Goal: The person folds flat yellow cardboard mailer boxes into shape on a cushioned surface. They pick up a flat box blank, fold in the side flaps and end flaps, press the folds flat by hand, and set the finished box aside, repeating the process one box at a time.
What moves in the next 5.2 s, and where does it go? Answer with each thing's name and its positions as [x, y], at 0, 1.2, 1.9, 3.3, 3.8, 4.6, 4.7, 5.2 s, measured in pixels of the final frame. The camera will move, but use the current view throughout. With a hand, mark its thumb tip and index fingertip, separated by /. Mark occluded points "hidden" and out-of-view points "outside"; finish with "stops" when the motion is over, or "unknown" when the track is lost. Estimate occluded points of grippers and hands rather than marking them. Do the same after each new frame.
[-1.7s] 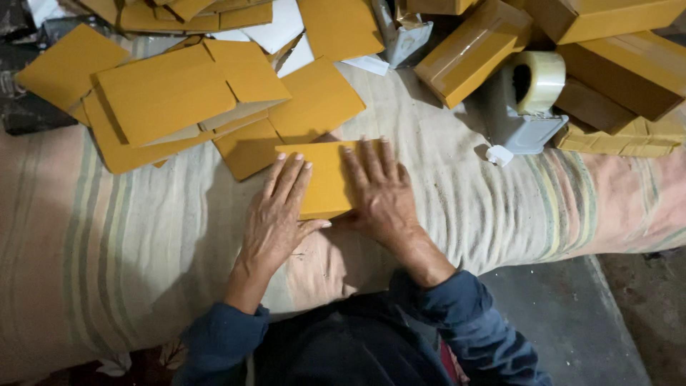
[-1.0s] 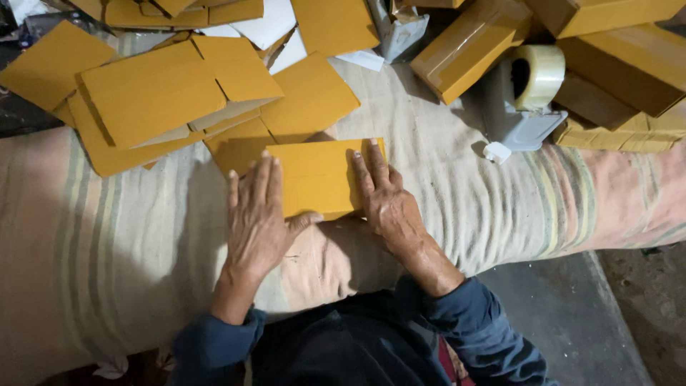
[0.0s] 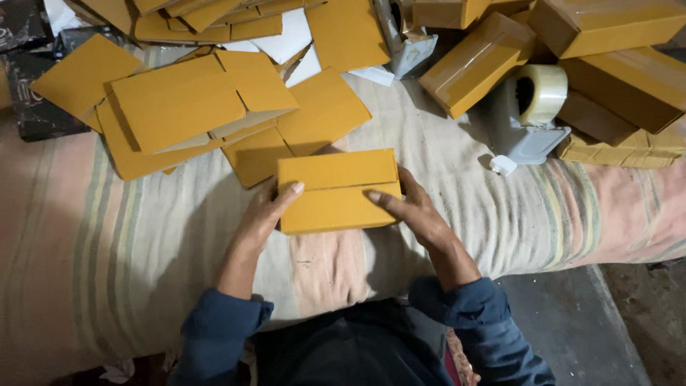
yellow cardboard mailer box: [339, 191] [354, 180] [355, 177] [351, 189] [351, 195] stops
left hand: [298, 189]/[296, 174] [331, 230]/[305, 187] [337, 212]/[313, 195] [328, 195]/[311, 172] [290, 226]/[275, 202] [372, 170]/[365, 168] [348, 169]/[340, 169] [388, 165]/[383, 164]
right hand: [374, 197]/[389, 164] [400, 198]/[410, 142] [377, 134]/[391, 142] [381, 173]/[372, 161] [275, 200]/[286, 163] [388, 168]/[390, 164] stops

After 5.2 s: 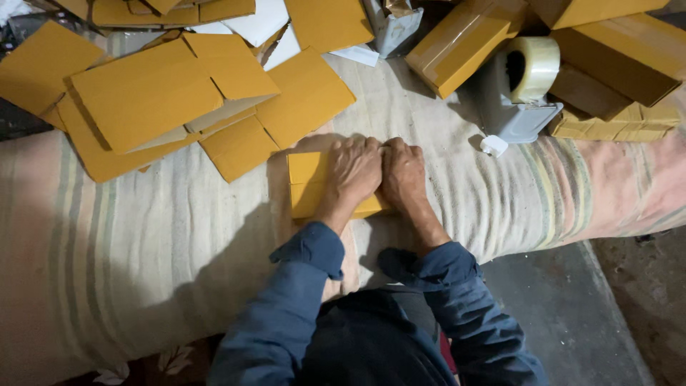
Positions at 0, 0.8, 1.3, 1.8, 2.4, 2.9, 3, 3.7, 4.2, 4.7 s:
left hand: [377, 150]/[371, 149] [367, 148]/[356, 150] [323, 156]/[313, 153] [320, 156]/[313, 155] [300, 140]/[298, 141] [300, 142]/[299, 145] [300, 143]/[298, 148] [300, 143]/[295, 141] [346, 147]/[338, 151] [317, 150]/[307, 152]
right hand: [381, 155]/[384, 150] [385, 153]/[383, 149] [384, 154]/[386, 148] [341, 152]/[349, 152] [311, 155]/[317, 151] [303, 154]/[313, 153] [313, 157]/[322, 156] [319, 159]/[326, 159] [355, 147]/[362, 149] [355, 146]/[363, 148]

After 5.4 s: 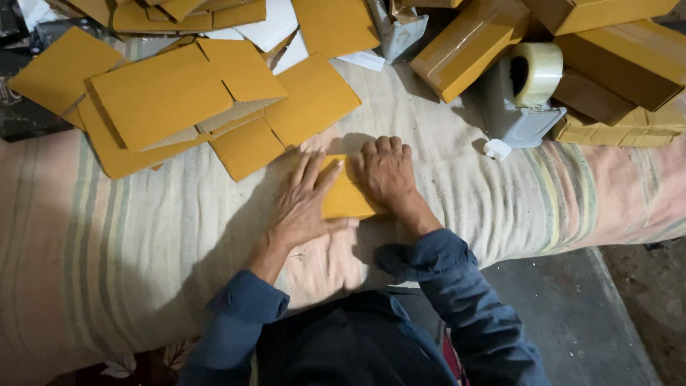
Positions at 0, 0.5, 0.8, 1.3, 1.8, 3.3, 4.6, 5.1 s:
left hand: [350, 219]/[338, 160] [328, 230]/[321, 166] [331, 232]/[322, 165] [329, 200]/[313, 164] [301, 188]/[300, 166] [308, 167]/[301, 154] [320, 232]/[307, 191] [295, 195]/[293, 186]
right hand: [354, 162]/[366, 149] [353, 227]/[364, 155] [353, 226]/[368, 157] [352, 206]/[376, 158] [317, 180]/[324, 146] [336, 161]/[350, 152] [384, 206]/[374, 176] [303, 196]/[312, 159]

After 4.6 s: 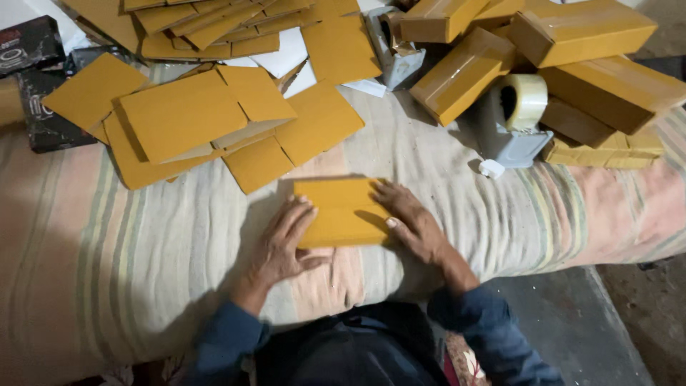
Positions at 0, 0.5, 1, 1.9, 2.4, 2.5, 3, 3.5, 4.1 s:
left hand: [323, 245]/[312, 205] [300, 209]/[298, 200] [334, 201]/[330, 183] [338, 220]/[328, 180] [328, 259]/[327, 191] [325, 259]/[320, 192] [331, 260]/[323, 193] [340, 255]/[329, 197] [334, 203]/[320, 178]
right hand: [385, 220]/[375, 192] [307, 211]/[316, 176] [358, 199]/[368, 179] [344, 209]/[356, 180] [358, 255]/[353, 187] [362, 255]/[364, 184] [370, 237]/[364, 186] [348, 252]/[361, 191] [356, 201]/[366, 173]

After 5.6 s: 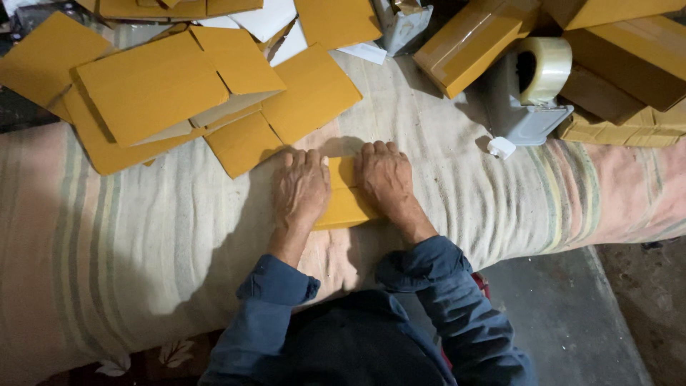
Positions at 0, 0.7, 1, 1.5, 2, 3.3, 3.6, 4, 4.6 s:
left hand: [328, 160]/[317, 163] [314, 166]/[305, 163] [345, 161]/[341, 156] [317, 156]/[309, 158] [351, 160]/[347, 159] [313, 161]/[308, 151] [314, 161]/[309, 158] [330, 157]/[328, 156] [344, 234]/[338, 171]
right hand: [356, 158]/[366, 157] [353, 157]/[363, 157] [358, 157]/[368, 158] [361, 159]/[368, 158] [363, 158]/[371, 157] [325, 160]/[332, 161] [343, 159]/[350, 157] [343, 157]/[352, 155] [346, 228]/[356, 161]

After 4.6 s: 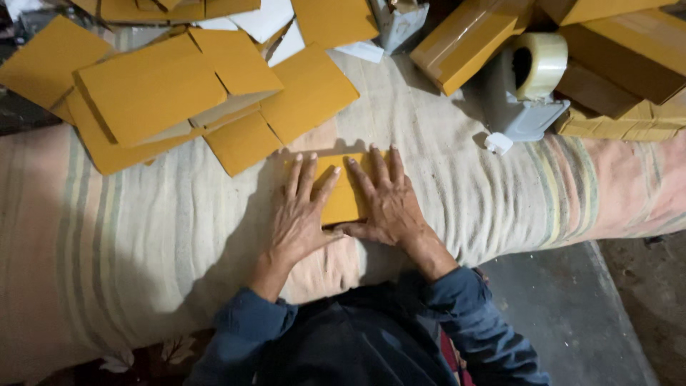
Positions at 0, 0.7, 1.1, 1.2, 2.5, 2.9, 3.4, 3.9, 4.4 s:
yellow cardboard mailer box: [341, 189] [343, 188] [297, 184] [183, 266] hidden hidden hidden hidden hidden
yellow cardboard mailer box: [179, 87] [179, 87] [179, 87] [179, 87] [332, 189] [336, 219] [344, 213] [349, 175] [352, 178]
left hand: [343, 231]/[336, 169] [329, 229]/[304, 177] [274, 195]/[259, 177] [270, 190]/[254, 172] [333, 245]/[345, 250] [311, 287]/[315, 288] [275, 210]/[287, 171] [258, 186]/[266, 134] [309, 206]/[274, 129]
right hand: [345, 225]/[354, 159] [377, 175]/[386, 155] [349, 185]/[345, 164] [274, 248]/[251, 219] [418, 189]/[431, 142] [393, 242]/[394, 189] [428, 200]/[409, 169] [421, 148]/[397, 134] [401, 158]/[392, 135]

